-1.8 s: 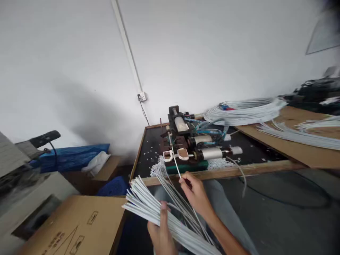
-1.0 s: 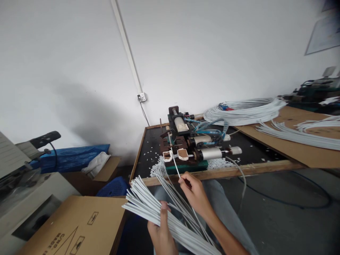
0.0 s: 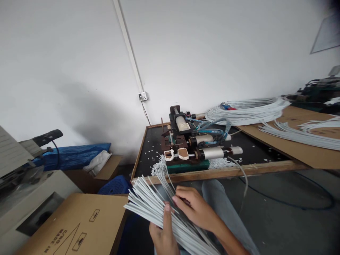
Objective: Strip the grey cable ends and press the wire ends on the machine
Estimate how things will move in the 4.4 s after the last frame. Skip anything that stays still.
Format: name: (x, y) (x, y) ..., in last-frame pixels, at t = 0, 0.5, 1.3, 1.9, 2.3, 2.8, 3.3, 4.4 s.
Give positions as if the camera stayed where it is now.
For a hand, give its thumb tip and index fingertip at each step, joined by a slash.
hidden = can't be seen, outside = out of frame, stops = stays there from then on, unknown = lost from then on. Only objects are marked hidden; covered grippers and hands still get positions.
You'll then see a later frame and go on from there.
single grey cable: hidden (189, 187) (184, 181) (183, 180) (183, 180) (183, 179) (183, 179) hidden
left hand: (166, 202)/(166, 202) (165, 199)/(168, 205) (165, 198)/(167, 209) (164, 199)/(167, 209) (164, 199)/(166, 207) (164, 199)/(166, 206) (164, 199)/(167, 206) (168, 202)/(167, 199)
right hand: (173, 197)/(180, 211) (186, 184)/(189, 195) (184, 178)/(184, 187) (184, 177)/(184, 187) (184, 177)/(184, 187) (184, 177)/(184, 187) (183, 177)/(184, 186) (173, 210)/(188, 217)

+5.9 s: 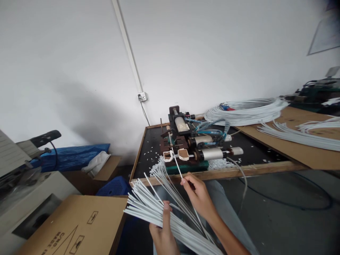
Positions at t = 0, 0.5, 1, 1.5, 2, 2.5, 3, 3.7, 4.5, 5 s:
single grey cable: (183, 181) (183, 179) (183, 180) (182, 179) (174, 194) hidden hidden hidden hidden hidden
single grey cable: hidden hidden hidden hidden hidden (174, 205) (185, 182) (182, 178) stops
right hand: (183, 178)/(185, 188) (183, 177)/(184, 187) (183, 177)/(183, 187) (183, 177)/(183, 187) (173, 191)/(178, 204) (176, 204)/(181, 212) (184, 180)/(186, 189) (181, 176)/(184, 186) stops

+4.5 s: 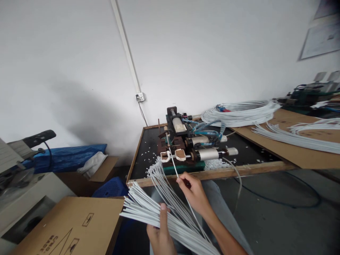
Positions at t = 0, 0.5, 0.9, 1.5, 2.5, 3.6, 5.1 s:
single grey cable: (178, 178) (178, 179) (176, 190) hidden hidden hidden hidden
single grey cable: hidden hidden hidden (171, 212) (183, 182) (180, 177) hidden
left hand: (162, 202)/(163, 207) (162, 202)/(165, 208) (160, 204)/(163, 207) (166, 202)/(163, 200) (162, 200)/(164, 203) (161, 201)/(162, 204) (162, 203)/(160, 199)
right hand: (178, 178)/(181, 186) (177, 177)/(180, 186) (175, 187)/(176, 197) (170, 213)/(183, 219) (183, 180)/(187, 193) (179, 175)/(182, 186) (171, 220)/(180, 221)

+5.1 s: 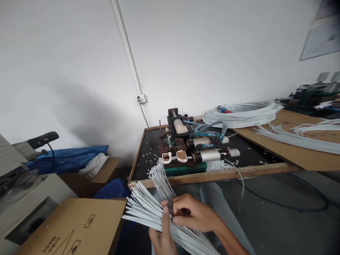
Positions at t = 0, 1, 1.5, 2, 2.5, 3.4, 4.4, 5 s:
single grey cable: (173, 217) (186, 181) (181, 176) (179, 176) (180, 182) hidden hidden hidden
single grey cable: hidden hidden hidden hidden hidden (176, 209) (183, 179) (183, 179)
right hand: (173, 222)/(183, 222) (184, 180)/(191, 195) (179, 175)/(187, 189) (178, 175)/(186, 189) (179, 180)/(188, 194) (177, 209)/(183, 213) (184, 178)/(185, 186) (184, 177)/(185, 185)

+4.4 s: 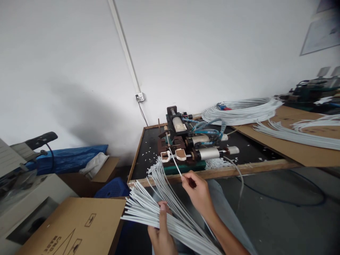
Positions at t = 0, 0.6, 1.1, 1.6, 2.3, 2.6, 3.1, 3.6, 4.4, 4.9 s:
single grey cable: hidden hidden hidden hidden (183, 190) (186, 180) (181, 174) (180, 173) (173, 196) hidden
right hand: (183, 176)/(185, 185) (183, 176)/(185, 184) (182, 177)/(184, 185) (170, 201)/(176, 210) (182, 189)/(187, 200) (186, 179)/(187, 189) (182, 173)/(184, 182) (180, 173)/(182, 182) (172, 196)/(177, 208) (172, 215)/(181, 224)

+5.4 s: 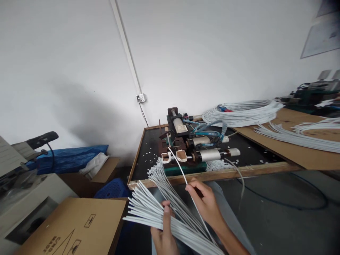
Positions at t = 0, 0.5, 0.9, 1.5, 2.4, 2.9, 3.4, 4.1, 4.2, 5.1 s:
single grey cable: (188, 186) (182, 181) (181, 180) (181, 181) hidden hidden hidden hidden hidden hidden
single grey cable: hidden hidden hidden hidden (174, 215) (185, 190) (181, 182) (180, 182) (180, 182) hidden
right hand: (188, 184)/(190, 195) (183, 181)/(185, 191) (182, 180)/(184, 190) (181, 181)/(183, 191) (174, 217)/(184, 221) (184, 188)/(189, 198) (181, 181)/(183, 190) stops

